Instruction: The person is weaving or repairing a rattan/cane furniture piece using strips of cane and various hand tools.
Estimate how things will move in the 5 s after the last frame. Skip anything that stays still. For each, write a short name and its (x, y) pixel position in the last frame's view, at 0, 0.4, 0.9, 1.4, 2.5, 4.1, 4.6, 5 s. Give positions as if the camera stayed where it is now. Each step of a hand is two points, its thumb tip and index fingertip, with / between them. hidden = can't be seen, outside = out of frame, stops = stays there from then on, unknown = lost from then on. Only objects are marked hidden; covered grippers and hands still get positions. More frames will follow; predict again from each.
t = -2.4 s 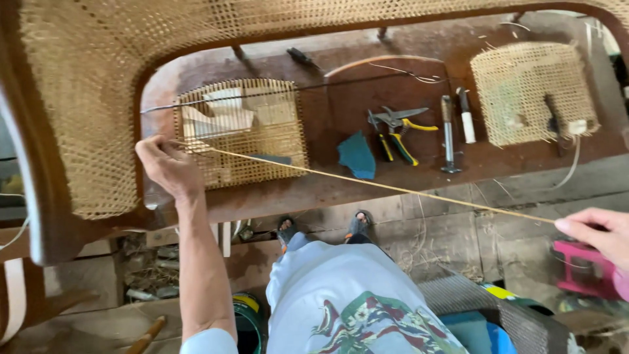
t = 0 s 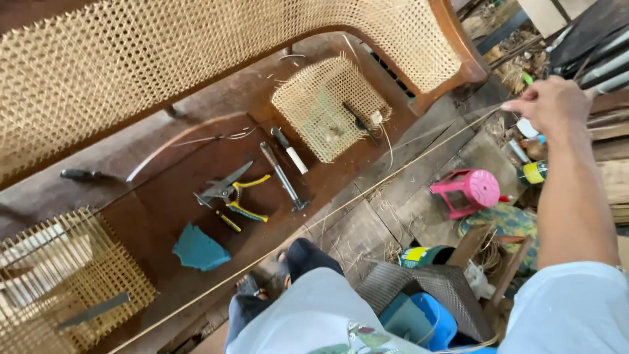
long thin cane strip: (314, 222) (361, 136) (239, 248) (169, 260) (182, 187) (265, 170) (220, 184) (217, 209)
right hand: (503, 108)/(526, 102) (398, 111)/(411, 100) (254, 244)/(250, 246) (210, 238)/(212, 237) (287, 172)/(291, 170) unknown

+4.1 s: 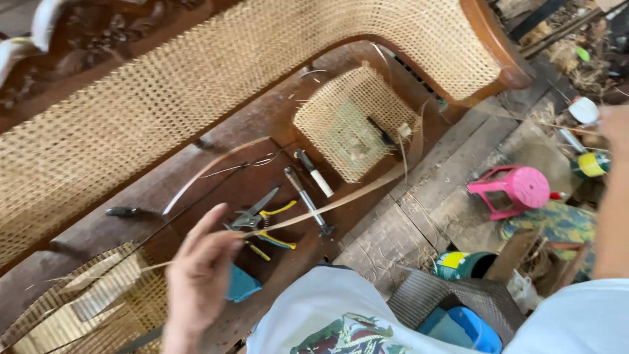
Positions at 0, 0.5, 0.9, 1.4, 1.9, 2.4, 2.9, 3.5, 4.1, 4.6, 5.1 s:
long thin cane strip: (344, 200) (307, 219) (284, 230) (248, 261) (237, 286) (201, 314) (238, 277) (188, 275) (253, 269) (243, 296) (224, 326)
pointed steel knife: (255, 207) (255, 207) (255, 207) (255, 207) (255, 207) (255, 207) (255, 207) (255, 207) (255, 207) (255, 207) (252, 172)
left hand: (210, 241)/(220, 221) (278, 226)/(274, 224) outside (239, 272)/(234, 275) (230, 298)/(229, 292) (206, 319)/(208, 317) (199, 315)/(202, 304) outside (142, 353)/(134, 349) outside outside

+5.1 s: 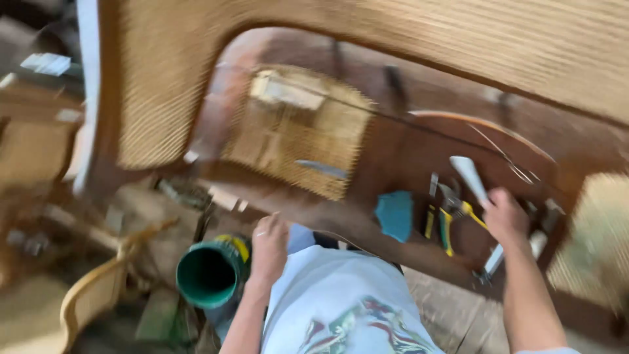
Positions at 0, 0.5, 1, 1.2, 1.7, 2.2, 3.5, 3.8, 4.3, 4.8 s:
long thin cane strip: (334, 234) (360, 215) (326, 183) (313, 169) (312, 221) hidden hidden hidden hidden hidden
pointed steel knife: (473, 183) (448, 120) (285, 131) (262, 136) (303, 128) (279, 89) (257, 98) (252, 84) (286, 92) (301, 103)
left hand: (285, 235)/(283, 228) (320, 187)/(320, 181) (289, 157)/(290, 155) (268, 154)/(271, 156) (259, 152)/(264, 140) (268, 147)/(271, 137) (268, 145)/(273, 138) stops
right hand: (485, 201)/(489, 194) (473, 139)/(472, 135) (294, 137)/(302, 122) (288, 150)/(274, 155) (311, 140)/(316, 139) (290, 99)/(289, 103) (267, 98)/(267, 101) (263, 93)/(263, 95) (297, 102)/(296, 106) (315, 107)/(313, 110)

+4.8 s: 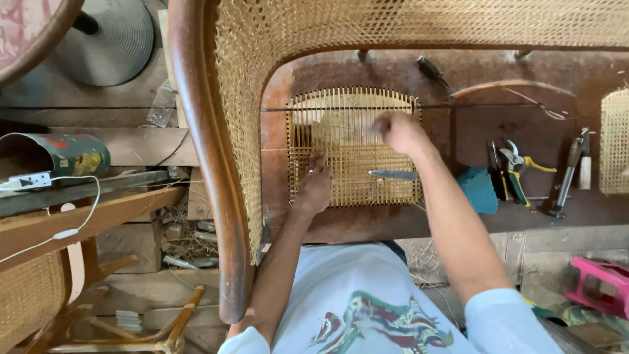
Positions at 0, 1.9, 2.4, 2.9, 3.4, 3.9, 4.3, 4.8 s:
long thin cane strip: hidden (489, 143) (521, 102) (501, 105) (499, 108) (483, 74) (504, 80) (517, 80)
pointed steel knife: (366, 129) (377, 181) stops
left hand: (330, 180)/(326, 165) (332, 161)/(327, 161) (354, 182)/(348, 184) (351, 198)/(350, 199) (342, 211)/(338, 211) (389, 216)/(382, 213) (420, 216)/(413, 213) (449, 221)/(440, 220)

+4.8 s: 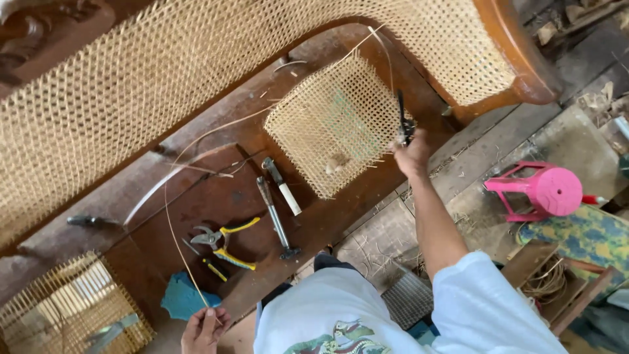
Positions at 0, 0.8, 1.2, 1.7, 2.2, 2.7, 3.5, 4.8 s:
long thin cane strip: (192, 146) (86, 228) (31, 294) (1, 314) (34, 262) (23, 279) (46, 277) (17, 267)
black two-handled spokeshave: (405, 128) (160, 272) (67, 332) (40, 340) (57, 322) (52, 324) (43, 346) (33, 342)
small worn finger guard: (396, 144) (165, 298) (86, 349) (68, 349) (81, 336) (92, 327) (87, 340) (45, 353)
left hand: (209, 311)/(212, 309) (151, 306)/(158, 300) outside outside (60, 343)/(62, 340) outside outside outside/(36, 353)
right hand: (392, 140)/(404, 134) (177, 282)/(179, 287) (97, 338)/(104, 340) (72, 345)/(80, 343) (89, 332)/(95, 331) (87, 326)/(97, 317) (83, 343)/(96, 337) (69, 325)/(96, 324)

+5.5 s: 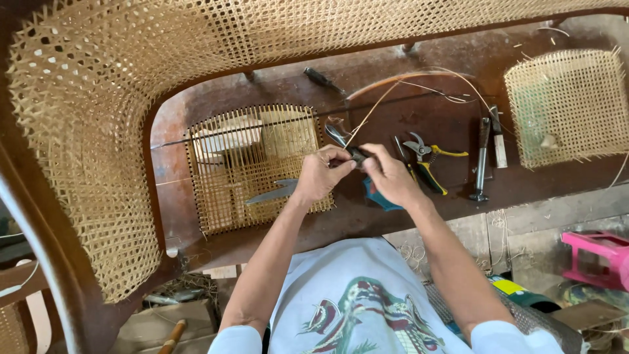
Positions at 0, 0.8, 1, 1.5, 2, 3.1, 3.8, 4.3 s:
long thin cane strip: (408, 76) (411, 75) (414, 73) (419, 78) (424, 85) (399, 83) (358, 151) (417, 113)
black two-handled spokeshave: (356, 155) (355, 163) (359, 165) (360, 157) (347, 157) (335, 147) (378, 121) (357, 138)
left hand: (353, 166)/(350, 161) (356, 162)/(357, 157) (354, 167)/(357, 162) (355, 175)/(357, 173) (350, 169)/(350, 172) (339, 155)/(339, 160) (287, 224)/(270, 203) (359, 151)/(353, 157)
right hand: (368, 160)/(365, 152) (368, 158)/(363, 169) (369, 163)/(369, 172) (372, 157)/(372, 163) (357, 160)/(358, 169) (341, 142)/(346, 154) (386, 122)/(387, 130) (364, 137)/(368, 148)

